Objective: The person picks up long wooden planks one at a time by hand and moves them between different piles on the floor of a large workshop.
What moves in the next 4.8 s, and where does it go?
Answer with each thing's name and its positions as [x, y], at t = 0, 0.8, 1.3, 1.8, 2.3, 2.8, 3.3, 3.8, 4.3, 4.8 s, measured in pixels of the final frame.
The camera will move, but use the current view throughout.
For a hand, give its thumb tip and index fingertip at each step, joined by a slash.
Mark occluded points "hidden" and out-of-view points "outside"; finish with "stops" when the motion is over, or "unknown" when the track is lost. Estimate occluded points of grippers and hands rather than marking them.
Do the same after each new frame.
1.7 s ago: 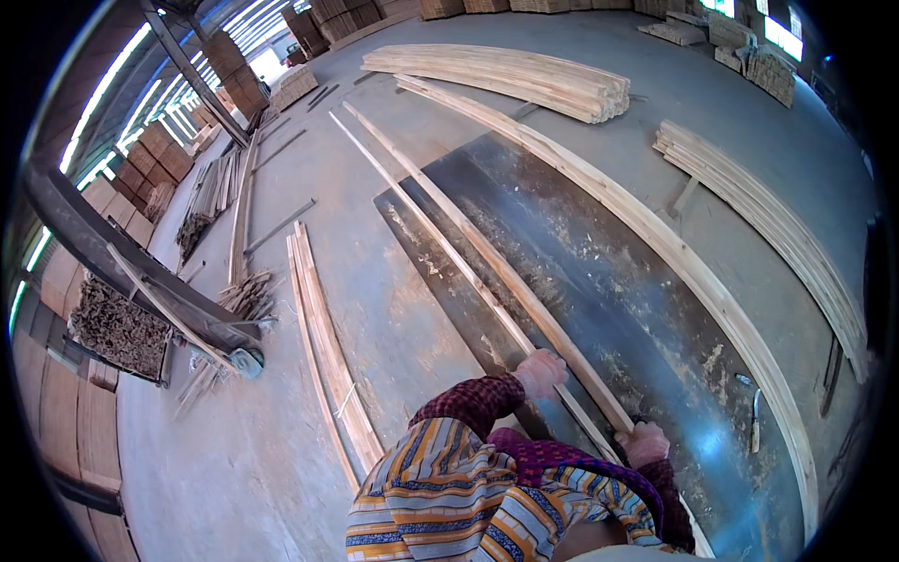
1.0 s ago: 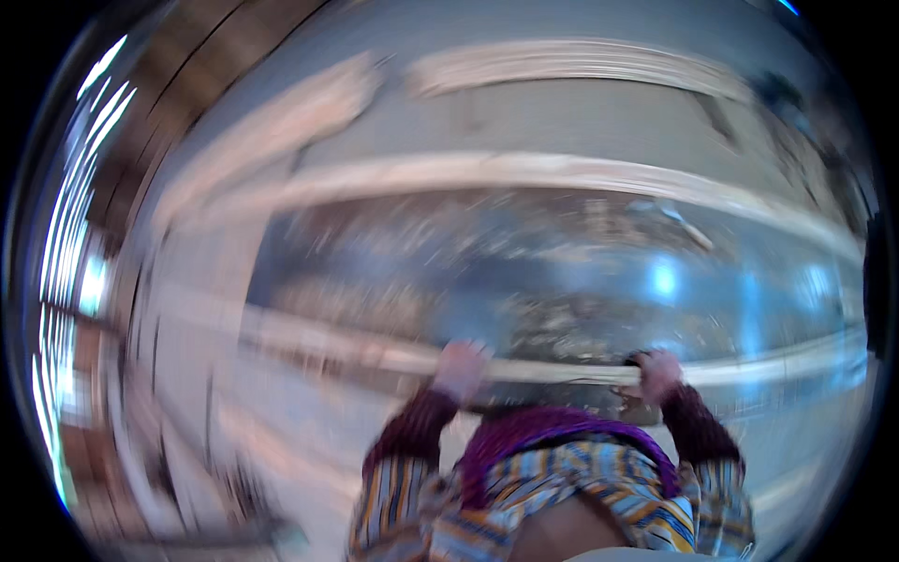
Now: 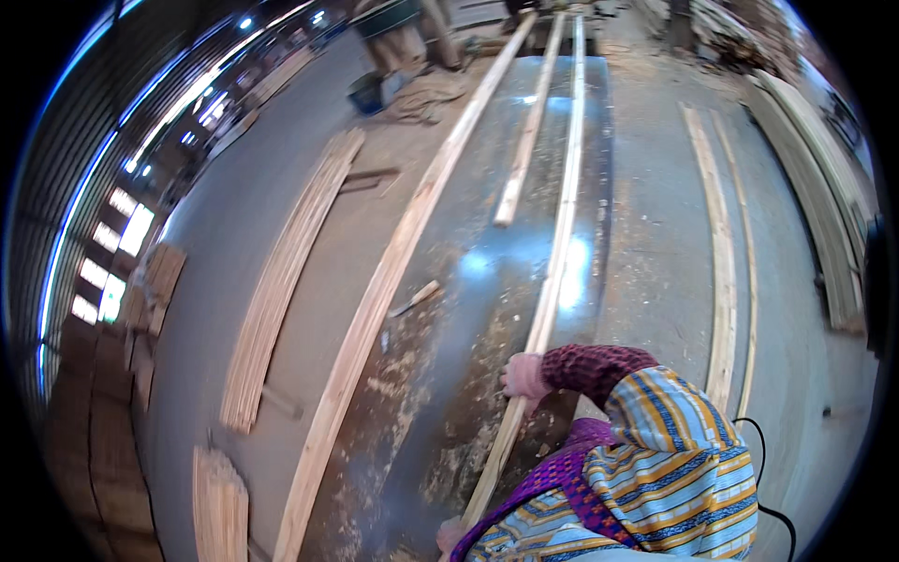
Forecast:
bundle of long thin wooden planks: [538, 340] [527, 355] [485, 460] [479, 489] [483, 491] [525, 383] [521, 401] [524, 394] stops
left hand: [475, 513]/[460, 508] [476, 515]/[450, 506] [491, 512]/[478, 508] [496, 505]/[487, 506] [489, 511]/[465, 512] [492, 517]/[466, 517] [459, 532]/[453, 538] [498, 503]/[468, 504] stops
right hand: [532, 416]/[518, 391] [502, 433]/[493, 409] [503, 443]/[475, 429] [483, 443]/[479, 433] [498, 446]/[496, 440] [544, 375]/[531, 355] [537, 404]/[527, 381] [543, 384]/[532, 358] [508, 366]/[521, 356] [506, 363]/[513, 353]

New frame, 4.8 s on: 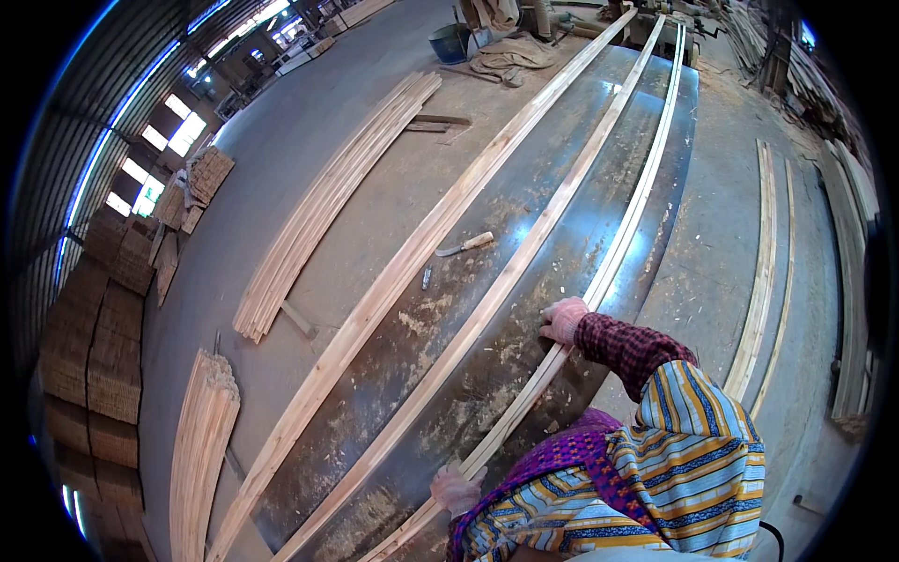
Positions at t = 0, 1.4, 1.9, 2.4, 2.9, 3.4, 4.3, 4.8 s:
bundle of long thin wooden planks: [551, 365] [505, 423] [515, 409] [535, 374] [525, 392] [539, 376] stops
long pale wooden plank: [485, 312] [472, 447] [469, 446] hidden hidden hidden hidden hidden
left hand: [487, 469]/[456, 463] [492, 461]/[460, 454] [497, 457]/[463, 438] [484, 468]/[454, 458] [462, 484]/[443, 473] [489, 467]/[457, 457] stops
right hand: [543, 330]/[551, 323] [547, 344]/[546, 330] [553, 360]/[539, 339] [560, 377]/[539, 349] [547, 398]/[532, 373] [560, 377]/[547, 353] [526, 341]/[540, 337] [526, 339]/[542, 337]

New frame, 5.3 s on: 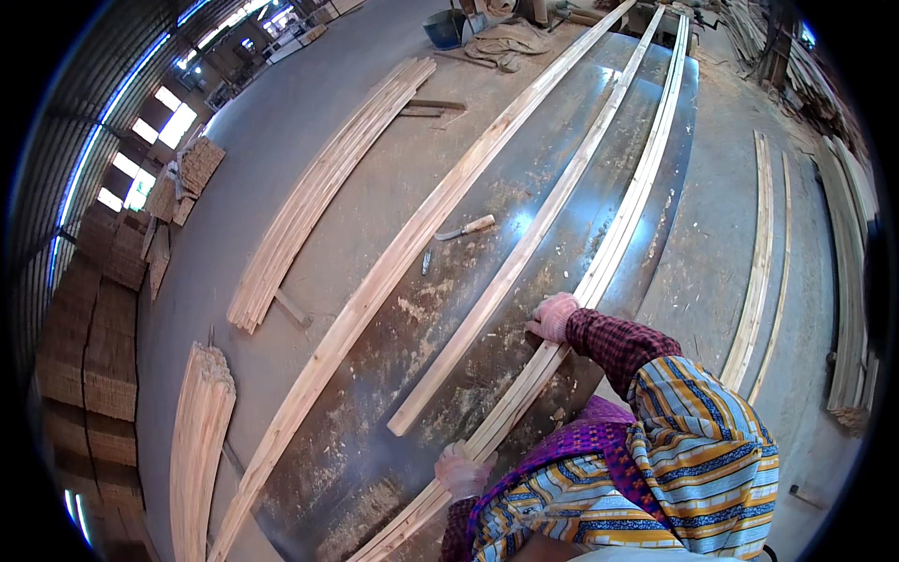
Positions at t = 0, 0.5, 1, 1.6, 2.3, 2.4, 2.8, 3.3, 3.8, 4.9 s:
bundle of long thin wooden planks: [544, 362] [538, 372] [532, 386] [524, 404] [510, 423] [509, 424] [526, 401] [496, 436] [548, 356] [548, 356]
long knotty wooden plank: [555, 204] [555, 204] [499, 296] [478, 329] [453, 358] [452, 360] [483, 325] [458, 366] [470, 315] [398, 361]
left hand: [496, 457]/[461, 445] [496, 458]/[460, 443] [498, 458]/[464, 445] [502, 460]/[467, 446] [504, 460]/[468, 445] [503, 460]/[468, 446] [500, 462]/[465, 449] [481, 464]/[453, 449] [398, 463]/[366, 441] [306, 499]/[296, 498]
right hand: [529, 326]/[545, 324] [519, 332]/[524, 325] [478, 341]/[462, 331] [495, 319]/[475, 306] [508, 304]/[485, 290] [522, 290]/[499, 276] [555, 264]/[539, 245] [570, 239]/[555, 223] [507, 295]/[488, 280] [432, 368]/[416, 350]

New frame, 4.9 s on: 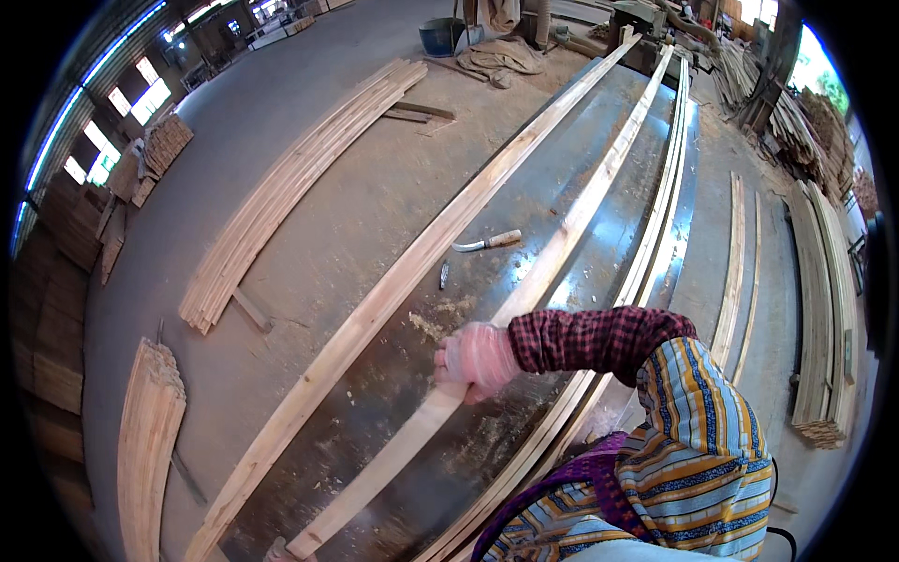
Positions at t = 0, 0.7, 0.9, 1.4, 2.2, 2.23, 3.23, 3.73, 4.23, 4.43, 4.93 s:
bundle of long thin wooden planks: [576, 393] [576, 393] [576, 393] [576, 393] [576, 393] [576, 393] [585, 372] [580, 369] stops
long knotty wooden plank: [449, 393] [447, 251] [442, 246] [349, 305] [312, 362] [312, 363] [574, 200] stops
left hand: [300, 546]/[287, 545] [283, 484]/[259, 475] [269, 473]/[250, 462] [274, 432]/[238, 423] [303, 410]/[282, 395] [304, 411]/[281, 394] [518, 489]/[479, 474] [514, 485]/[472, 477] [509, 483]/[473, 482] [511, 483]/[475, 483] [509, 478]/[466, 469]
right hand: [471, 397]/[449, 376] [453, 278]/[434, 258] [451, 268]/[437, 252] [438, 233]/[417, 218] [451, 231]/[425, 218] [451, 230]/[422, 217] [569, 329]/[574, 326] stops

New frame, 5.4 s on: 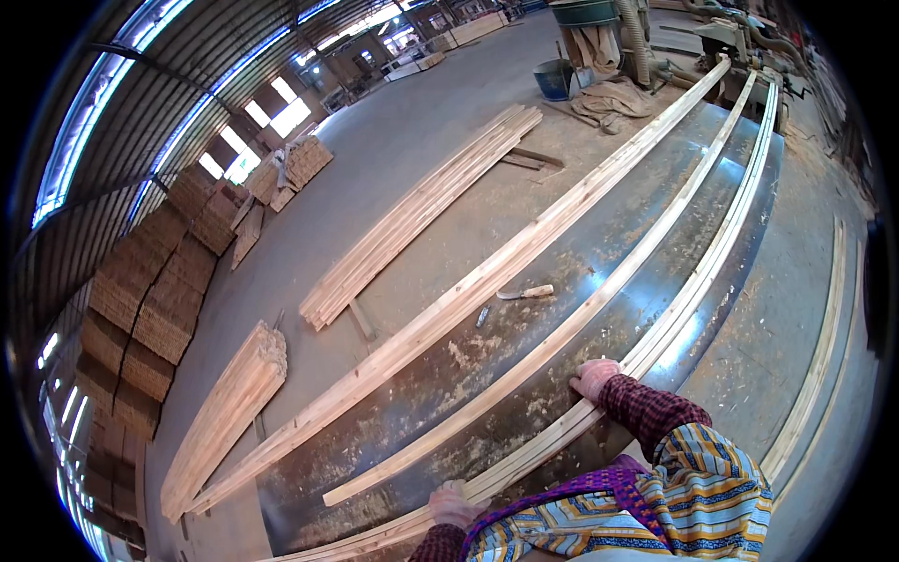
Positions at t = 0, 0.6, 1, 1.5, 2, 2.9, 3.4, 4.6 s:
bundle of long thin wooden planks: [576, 420] [580, 419] [584, 418] [583, 417] [580, 416] [591, 403] stops
long thin wooden plank: [590, 306] [590, 306] [590, 306] [590, 306] [590, 306] [590, 306] [547, 305] [555, 379]
left hand: [486, 498]/[462, 486] [489, 499]/[463, 486] [476, 499]/[459, 491] [481, 502]/[456, 493] [467, 499]/[450, 490] [488, 505]/[462, 489] stops
right hand: [571, 380]/[583, 378] [576, 378]/[590, 377] [572, 382]/[584, 380] [573, 382]/[584, 380] [570, 383]/[581, 381] [587, 363]/[593, 362] [608, 308]/[603, 301] [569, 413]/[578, 401]

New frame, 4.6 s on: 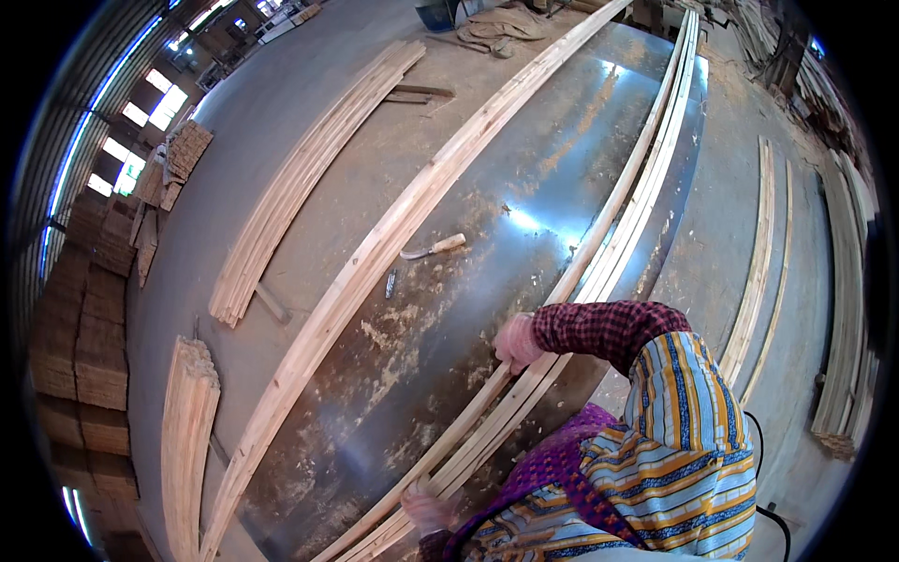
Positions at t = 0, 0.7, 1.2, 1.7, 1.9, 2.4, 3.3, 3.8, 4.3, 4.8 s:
bundle of long thin wooden planks: [541, 379] [473, 440] [464, 447] [459, 453] [458, 454] [460, 447] [500, 412] [503, 404] stops
long thin wooden plank: [499, 379] [438, 454] hidden hidden hidden hidden hidden hidden hidden hidden
left hand: [458, 491]/[424, 477] [472, 474]/[430, 449] [466, 476]/[425, 453] [463, 476]/[423, 452] [463, 475]/[423, 452] [463, 471]/[422, 446] [467, 477]/[427, 457] stops
right hand: [513, 377]/[518, 359] [520, 343]/[526, 338] [514, 330]/[526, 323] [507, 334]/[520, 327] [506, 332]/[517, 325] [510, 333]/[519, 325] [505, 347]/[523, 340] stops

